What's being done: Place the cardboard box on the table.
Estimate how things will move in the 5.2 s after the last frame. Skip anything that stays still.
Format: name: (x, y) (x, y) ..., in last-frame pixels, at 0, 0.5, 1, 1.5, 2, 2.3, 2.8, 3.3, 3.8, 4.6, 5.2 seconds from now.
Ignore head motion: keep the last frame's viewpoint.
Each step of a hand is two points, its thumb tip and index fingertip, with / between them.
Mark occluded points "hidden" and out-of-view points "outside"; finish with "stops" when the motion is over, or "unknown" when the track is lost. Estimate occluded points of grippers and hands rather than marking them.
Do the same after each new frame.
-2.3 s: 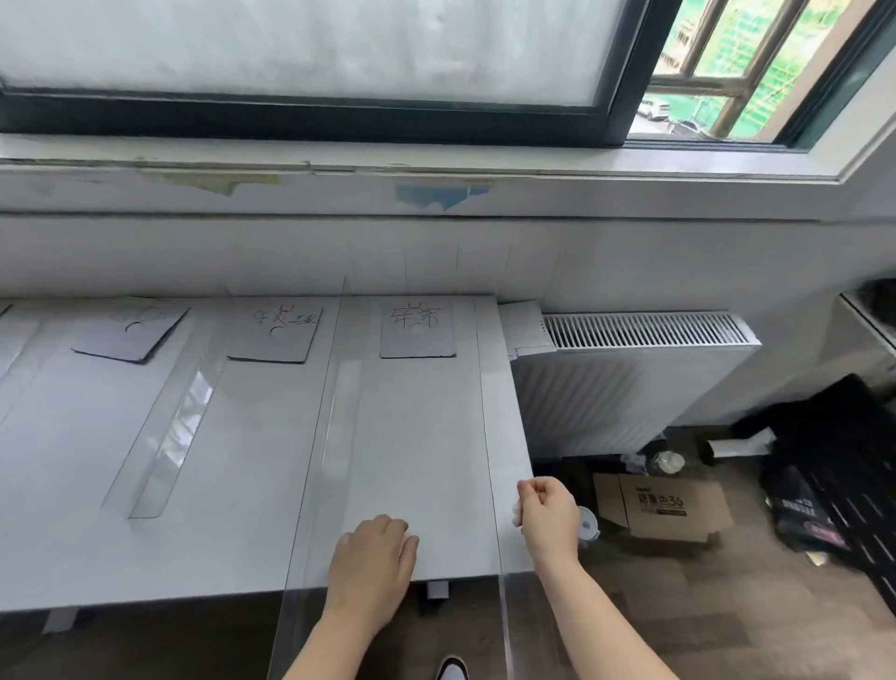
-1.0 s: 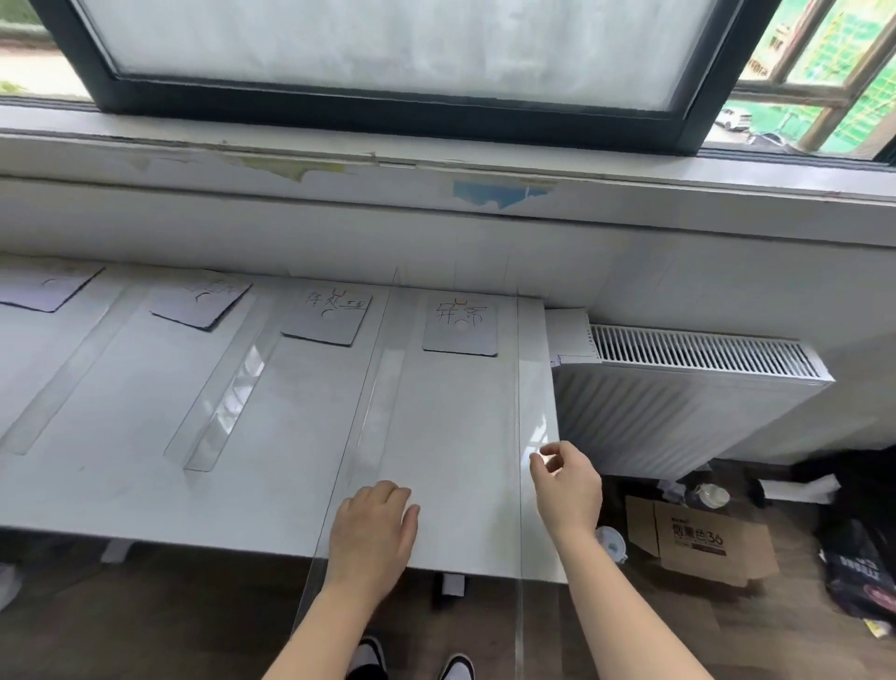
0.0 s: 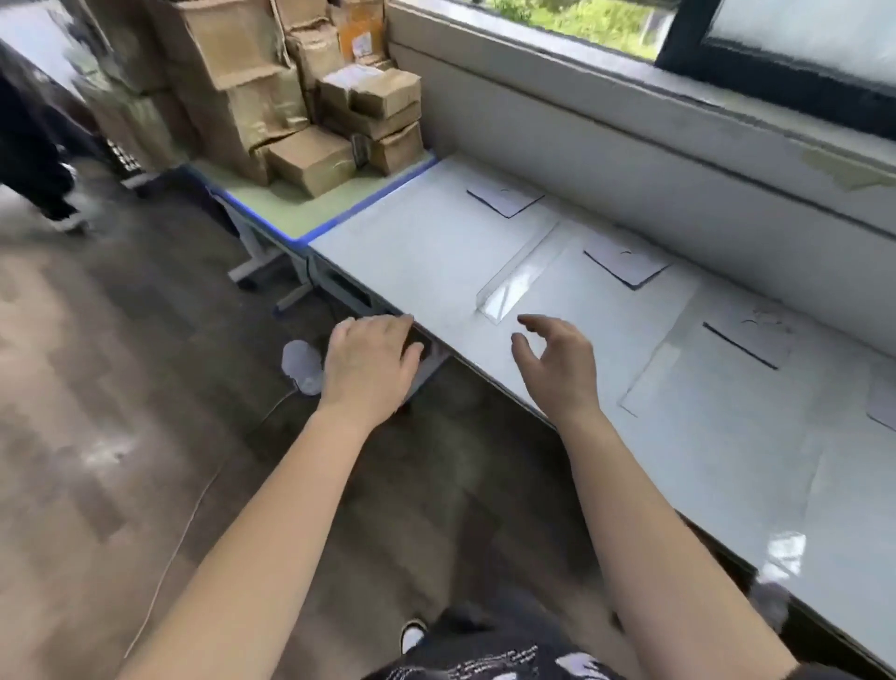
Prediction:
left hand: (417, 337)/(407, 311) (233, 260)/(227, 248) (114, 139)/(110, 126) outside outside outside outside outside outside outside outside
right hand: (519, 337)/(518, 321) (325, 227)/(326, 221) (178, 111)/(184, 109) outside outside outside outside outside outside outside outside

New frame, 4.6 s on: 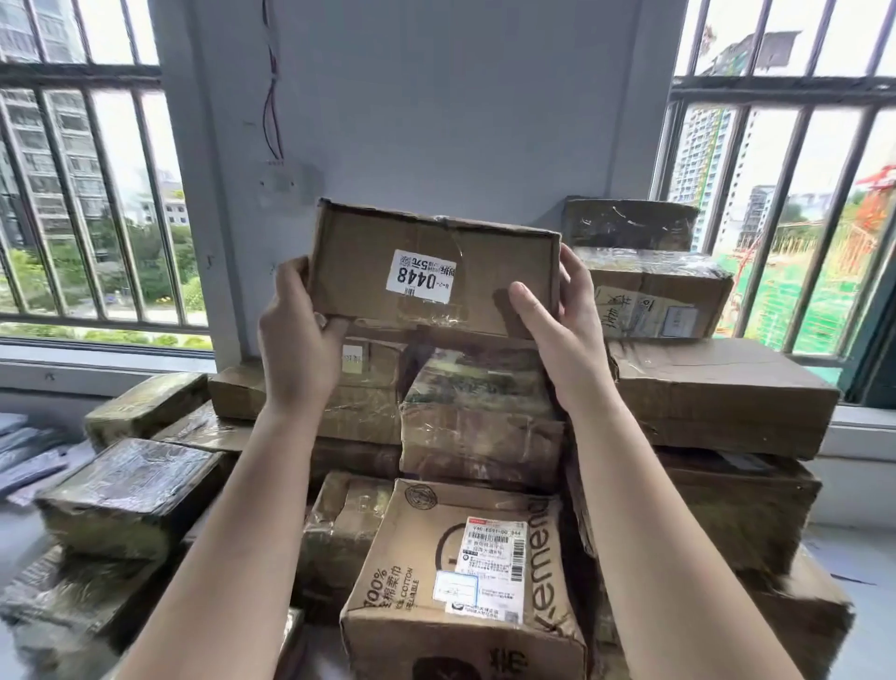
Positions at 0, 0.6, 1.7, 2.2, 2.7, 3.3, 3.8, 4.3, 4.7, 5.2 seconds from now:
brown cardboard box with white shipping label: (437, 273) (456, 270) (555, 498) (549, 661) outside outside outside outside outside outside
left hand: (342, 309)/(307, 269) (339, 311)/(284, 255) (296, 500)/(249, 490) (326, 635)/outside (449, 668)/(419, 610) outside outside outside outside outside
right hand: (507, 289)/(552, 250) (547, 355)/(609, 248) (764, 514)/(780, 409) (758, 664)/(726, 521) outside outside outside outside outside outside

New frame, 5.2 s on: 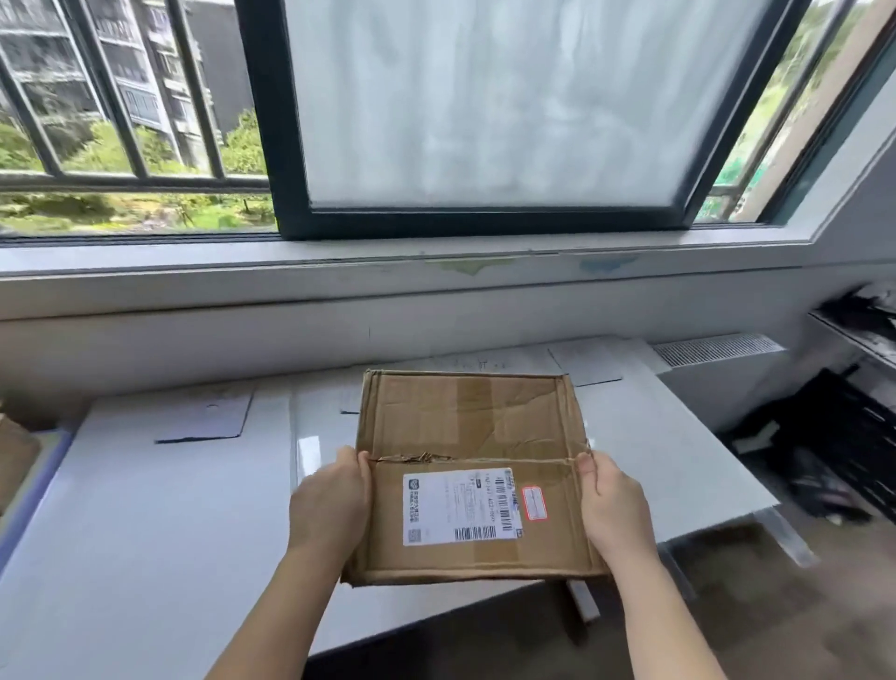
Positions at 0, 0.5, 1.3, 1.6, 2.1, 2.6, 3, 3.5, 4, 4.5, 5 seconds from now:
brown cardboard box with white shipping label: (473, 474) (517, 423) (515, 391) (496, 386) (485, 388) (482, 384) (475, 391) (469, 393) stops
left hand: (360, 448)/(352, 472) (439, 386)/(438, 406) (455, 390)/(449, 407) (433, 421)/(426, 436) (424, 438)/(419, 452) (423, 439)/(417, 453) (416, 449)/(411, 458) (417, 486)/(416, 478) (417, 495)/(416, 478) stops
right hand: (587, 454)/(574, 472) (614, 378)/(606, 386) (600, 334)/(593, 341) (580, 326)/(573, 334) (566, 325)/(561, 335) (563, 319)/(560, 331) (558, 325)/(554, 333) (553, 326)/(549, 335) (546, 333)/(542, 341) (546, 345)/(545, 351) (552, 341)/(548, 347)

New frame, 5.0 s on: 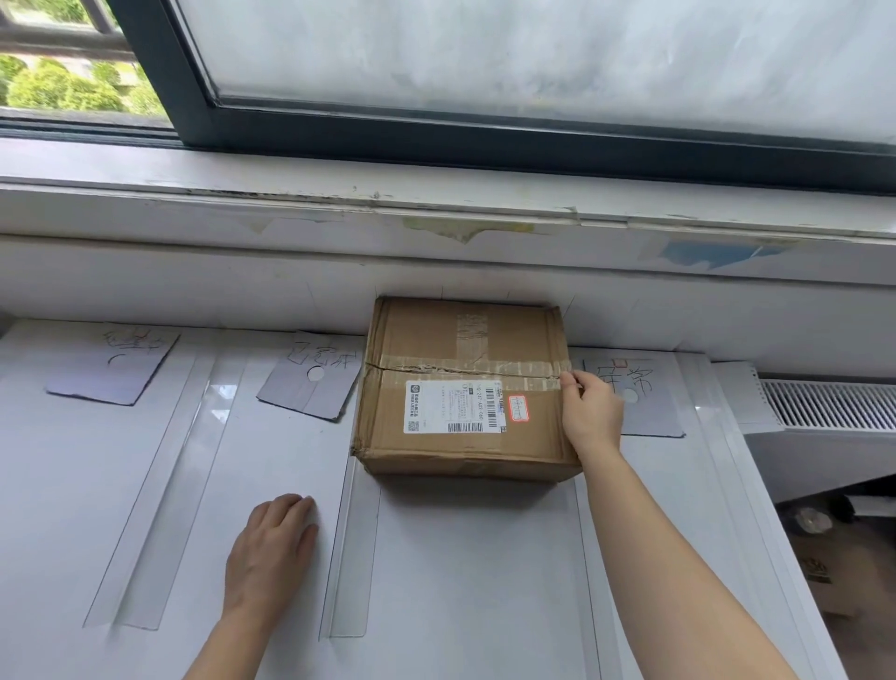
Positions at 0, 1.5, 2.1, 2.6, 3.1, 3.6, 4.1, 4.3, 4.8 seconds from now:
brown cardboard box with white shipping label: (468, 388) (457, 333) stops
left hand: (307, 543)/(307, 515) outside outside unknown
right hand: (570, 372)/(567, 373) outside outside unknown

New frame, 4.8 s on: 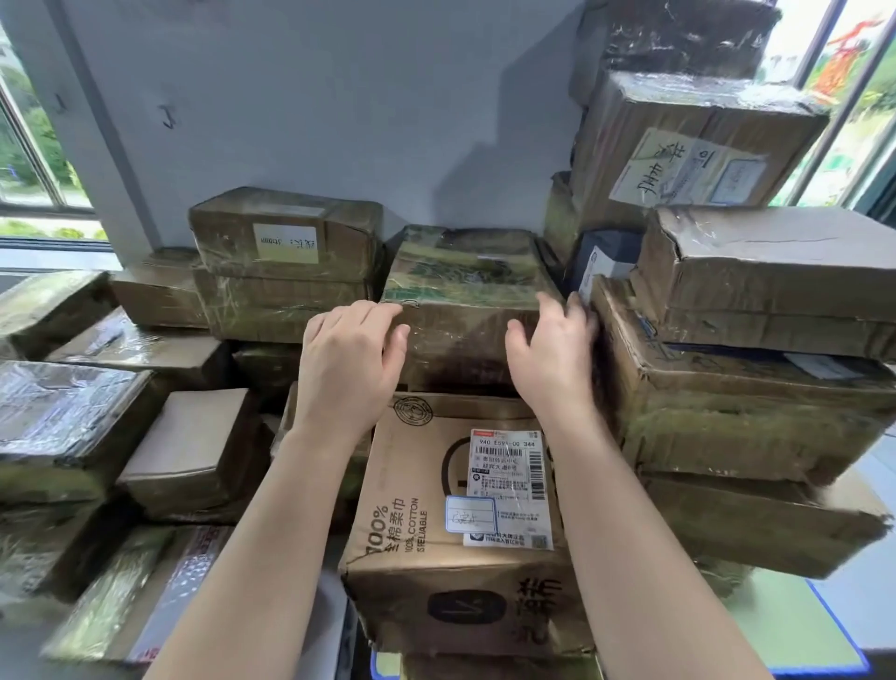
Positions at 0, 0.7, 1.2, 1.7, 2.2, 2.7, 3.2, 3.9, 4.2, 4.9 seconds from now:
taped cardboard box with green tree print: (462, 301) (463, 303) (462, 303) (452, 293) (440, 289) (455, 366) (541, 576) outside outside outside
left hand: (398, 327)/(395, 313) (382, 330)/(378, 323) (376, 334)/(371, 325) (349, 347)/(322, 308) (361, 354)/(320, 295) (320, 424)/(322, 424) outside unknown
right hand: (518, 321)/(545, 296) (516, 328)/(557, 310) (521, 327)/(534, 311) (526, 312)/(534, 294) (545, 311)/(558, 288) (575, 403)/(633, 334) (790, 581)/(719, 511) outside outside outside

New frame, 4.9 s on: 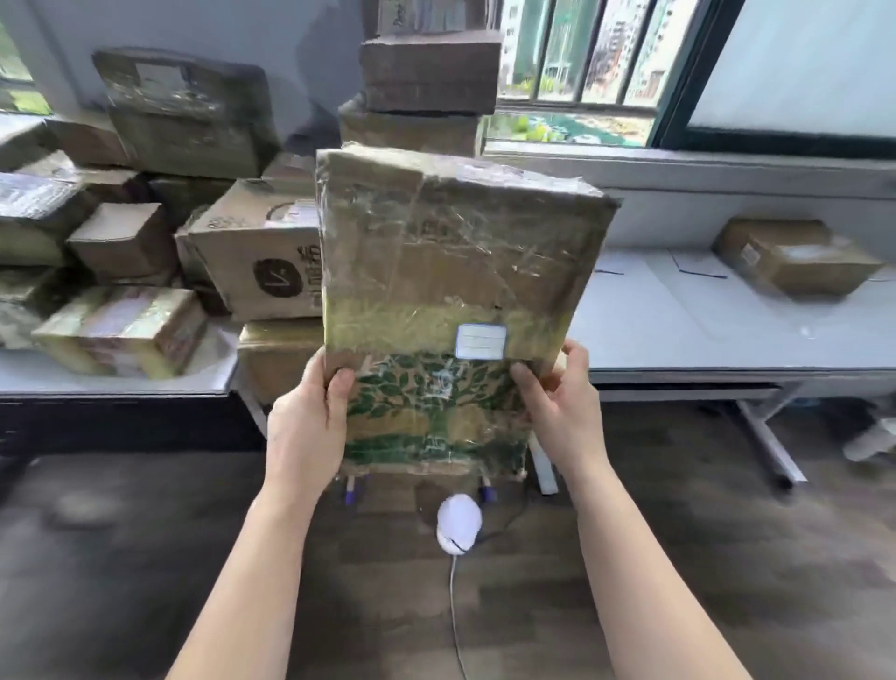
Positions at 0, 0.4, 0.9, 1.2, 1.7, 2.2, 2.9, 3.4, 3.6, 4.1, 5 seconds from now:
taped cardboard box with green tree print: (451, 311) (525, 351) (511, 344) (509, 353) (534, 359) (526, 360) (594, 358) (635, 317) (664, 312) (803, 326) outside
left hand: (340, 368)/(339, 348) (441, 361)/(426, 352) (437, 319)/(436, 355) (459, 333)/(449, 352) (473, 353)/(451, 347) (426, 355)/(418, 390) (507, 334)/(487, 353) (566, 287)/(553, 312) (598, 279)/(583, 304) (738, 296)/(715, 316) (837, 284)/(836, 294)
right hand: (513, 365)/(546, 346) (602, 361)/(592, 372) (576, 357)/(579, 350) (547, 323)/(535, 362) (597, 336)/(574, 354) (623, 343)/(631, 320) (685, 357)/(668, 385) (708, 317)/(715, 336) (735, 319)/(749, 332) (876, 320)/(882, 336) outside

